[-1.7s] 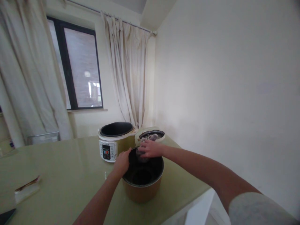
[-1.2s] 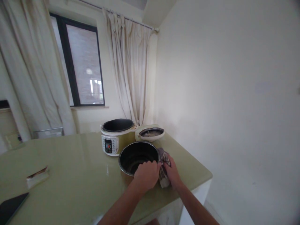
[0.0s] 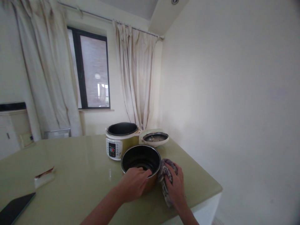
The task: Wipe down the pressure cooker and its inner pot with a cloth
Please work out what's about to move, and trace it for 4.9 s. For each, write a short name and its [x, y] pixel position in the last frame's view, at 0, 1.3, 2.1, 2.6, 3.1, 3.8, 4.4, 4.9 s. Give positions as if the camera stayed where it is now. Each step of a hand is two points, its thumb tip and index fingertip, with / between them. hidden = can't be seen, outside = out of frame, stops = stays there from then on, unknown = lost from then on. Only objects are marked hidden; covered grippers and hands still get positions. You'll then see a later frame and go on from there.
copper-colored inner pot with black interior: [141, 169] [142, 173] [143, 168] [142, 165] [142, 165] [143, 165] [147, 160] [149, 159]
gray patterned cloth: [166, 180] [166, 167] [166, 188] [157, 193] [155, 192] [133, 205] [133, 182] [130, 170]
left hand: [148, 181]/[150, 179] [147, 188]/[144, 187] [151, 178]/[146, 175] [159, 175]/[150, 178] [152, 167]/[144, 177] [138, 210]/[123, 184] [130, 167]/[127, 160] [128, 156]/[129, 153]
right hand: [166, 174]/[165, 164] [161, 158]/[159, 154] [168, 176]/[170, 170] [154, 187]/[159, 179] [152, 183]/[157, 177] [148, 197]/[139, 183] [131, 163]/[136, 166] [140, 163]/[144, 167]

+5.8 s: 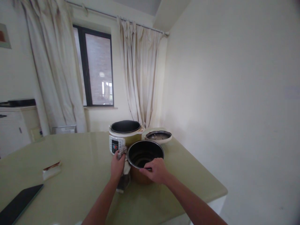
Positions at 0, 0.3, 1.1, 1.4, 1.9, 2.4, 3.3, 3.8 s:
copper-colored inner pot with black interior: [145, 162] [144, 163] [142, 168] [142, 168] [143, 162] [140, 172] [148, 164] [151, 162]
gray patterned cloth: [124, 170] [124, 174] [119, 172] [120, 176] [131, 190] [115, 175] [127, 182] [140, 194]
left hand: [124, 153]/[122, 150] [120, 157]/[119, 155] [123, 154]/[123, 151] [118, 160]/[119, 159] [127, 173]/[124, 173] [119, 154]/[120, 154] [124, 169]/[121, 159] [137, 180]/[137, 172]
right hand: [140, 168]/[144, 172] [140, 172]/[149, 173] [132, 180]/[139, 177] [131, 179]/[137, 178] [123, 168]/[132, 170] [136, 186]/[144, 184] [151, 161]/[151, 162] [134, 170]/[143, 171]

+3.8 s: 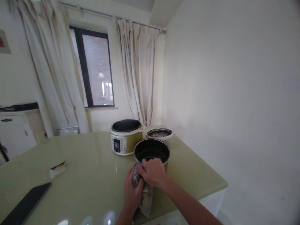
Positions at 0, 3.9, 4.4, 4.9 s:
copper-colored inner pot with black interior: [152, 159] [147, 169] [150, 169] [149, 165]
gray patterned cloth: [143, 189] hidden [152, 170] [155, 170]
left hand: [140, 176]/[139, 169] [151, 181]/[138, 181] [155, 184]/[142, 180] [155, 174]/[146, 173]

